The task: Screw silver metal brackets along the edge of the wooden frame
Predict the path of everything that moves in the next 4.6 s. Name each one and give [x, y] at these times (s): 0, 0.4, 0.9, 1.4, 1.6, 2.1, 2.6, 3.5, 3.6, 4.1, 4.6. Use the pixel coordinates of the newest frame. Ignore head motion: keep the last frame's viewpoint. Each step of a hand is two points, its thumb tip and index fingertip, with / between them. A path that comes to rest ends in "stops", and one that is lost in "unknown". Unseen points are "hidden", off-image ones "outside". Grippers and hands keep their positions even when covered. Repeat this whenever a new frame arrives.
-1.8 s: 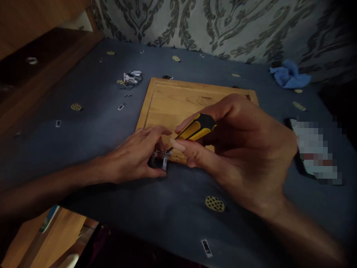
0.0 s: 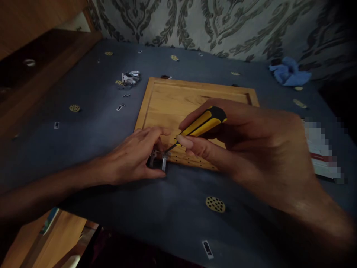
yellow and black screwdriver: [194, 130] [194, 130] [192, 127] [208, 124] [204, 126] [195, 131] [193, 128] [211, 121] stops
right hand: [175, 134]/[195, 150] [166, 137]/[199, 146] [164, 141]/[188, 149] [172, 123]/[215, 139] [166, 130]/[214, 144] [167, 134]/[200, 141] [163, 137]/[190, 146] [215, 127]/[231, 114] [202, 138]/[203, 137] [175, 165]/[164, 161] [176, 164]/[164, 162]

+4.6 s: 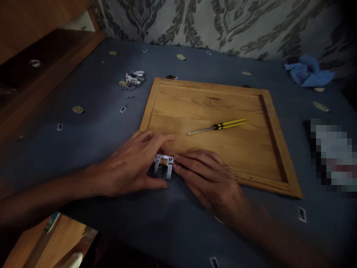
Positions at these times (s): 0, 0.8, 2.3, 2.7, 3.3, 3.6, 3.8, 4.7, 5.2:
small metal screw: hidden hidden hidden hidden [183, 121] [185, 156] [175, 165] [173, 164] [172, 165]
left hand: [168, 182]/[177, 142] [166, 178]/[176, 146] [173, 186]/[167, 164] [174, 186]/[168, 164] [167, 179]/[170, 159] [166, 176]/[176, 148] stops
right hand: [181, 171]/[168, 168] [180, 170]/[169, 167] [127, 106]/[126, 108] unknown

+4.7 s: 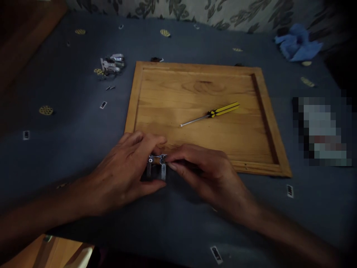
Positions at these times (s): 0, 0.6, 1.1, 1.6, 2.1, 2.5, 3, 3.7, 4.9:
yellow and black screwdriver: [211, 114] [211, 114] [211, 114] [211, 114] [211, 114] [211, 114] [211, 114] [211, 114] [275, 154]
right hand: [169, 161]/[163, 167] [168, 164]/[160, 167] [168, 164]/[164, 172] [171, 165]/[165, 167] [167, 165]/[157, 166] [168, 163]/[161, 163] [164, 160]/[155, 164] [193, 155]/[185, 136] [296, 143]/[254, 123]

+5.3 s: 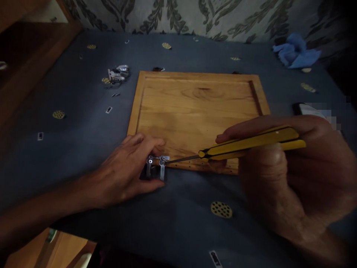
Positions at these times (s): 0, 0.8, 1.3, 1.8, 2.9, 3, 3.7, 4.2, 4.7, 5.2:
yellow and black screwdriver: [230, 150] hidden hidden hidden hidden hidden hidden [174, 136] [161, 142] [151, 148]
left hand: [159, 177]/[165, 147] [161, 176]/[162, 154] [161, 174]/[160, 157] [162, 175]/[156, 163] [159, 173]/[161, 151] [158, 175]/[161, 152] [157, 174]/[161, 154] [158, 173]/[162, 155] [162, 173]/[158, 159] [162, 173]/[159, 168]

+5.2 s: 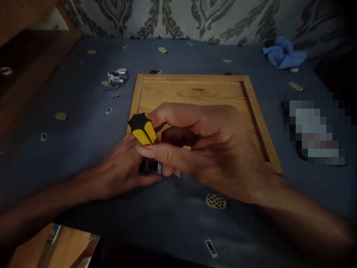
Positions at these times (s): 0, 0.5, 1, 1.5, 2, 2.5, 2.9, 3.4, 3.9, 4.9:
yellow and black screwdriver: [146, 136] [213, 115] [204, 129] [184, 128] [173, 131] [175, 130] [173, 132] [176, 134] [174, 137] [194, 127]
left hand: [160, 169]/[158, 164] [155, 171]/[161, 149] [155, 171]/[161, 150] [157, 169]/[160, 151] [156, 168]/[158, 149] [157, 168]/[155, 156] [157, 170]/[156, 156] [156, 169]/[157, 153] [158, 168]/[159, 149] [155, 168]/[158, 150]
right hand: [138, 145]/[161, 152] [186, 114]/[201, 119] [181, 130]/[195, 134] [160, 143]/[169, 145] [147, 147]/[175, 154] [149, 145]/[174, 153] [148, 150]/[174, 155] [145, 147]/[176, 150] [146, 150]/[192, 152] [155, 136]/[184, 141]

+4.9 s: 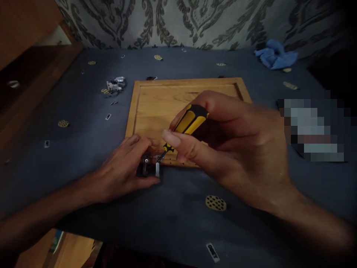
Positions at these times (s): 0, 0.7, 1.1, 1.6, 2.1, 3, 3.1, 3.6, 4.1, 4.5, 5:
yellow and black screwdriver: [184, 129] [179, 134] [175, 141] [195, 131] [184, 133] [166, 149] [168, 149] [184, 131] [178, 136] [176, 144] [173, 146]
left hand: [154, 171]/[156, 153] [156, 171]/[156, 155] [157, 171]/[158, 155] [156, 171]/[155, 154] [154, 171]/[150, 159] [155, 171]/[157, 152] [155, 170]/[157, 152] [154, 170]/[158, 152] [154, 170]/[156, 155] [154, 171]/[151, 160] [154, 171]/[152, 160]
right hand: [147, 138]/[176, 142] [142, 146]/[181, 152] [155, 148]/[167, 153] [151, 130]/[224, 151] [150, 142]/[188, 145] [155, 157]/[172, 165] [149, 158]/[180, 163] [159, 133]/[198, 148] [152, 142]/[194, 153] [167, 151]/[177, 158] [157, 163]/[157, 149]

